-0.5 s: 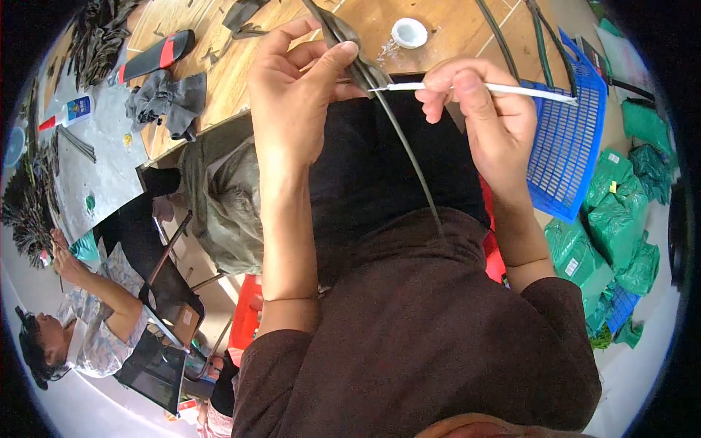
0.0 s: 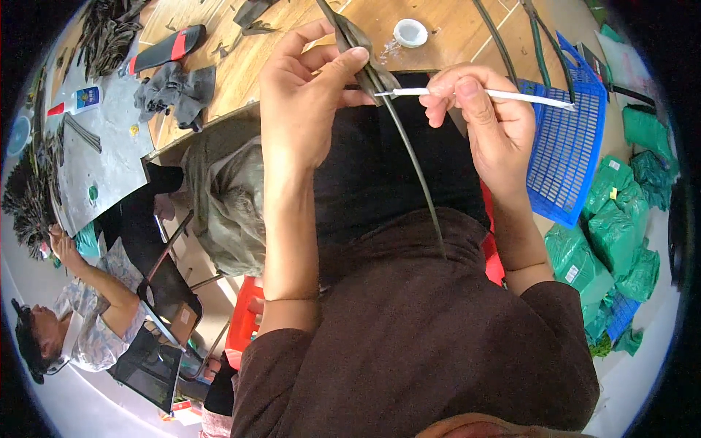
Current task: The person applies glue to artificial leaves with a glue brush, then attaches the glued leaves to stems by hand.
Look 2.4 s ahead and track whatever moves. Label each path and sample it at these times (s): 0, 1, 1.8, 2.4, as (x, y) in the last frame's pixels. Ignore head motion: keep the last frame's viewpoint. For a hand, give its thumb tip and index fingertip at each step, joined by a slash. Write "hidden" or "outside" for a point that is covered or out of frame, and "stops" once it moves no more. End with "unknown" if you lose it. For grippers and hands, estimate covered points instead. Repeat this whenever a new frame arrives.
olive artificial leaf with long stem: (378, 82) (389, 86) (390, 75) (366, 55)
white glue brush: (476, 93) (465, 118) (442, 128) (515, 113)
left hand: (362, 52)/(345, 28) (347, 67)/(345, 29) (384, 83)/(365, 48) (352, 52)/(346, 38)
right hand: (467, 84)/(437, 93) (411, 126)/(447, 115) (405, 119)/(427, 120) (494, 86)/(460, 65)

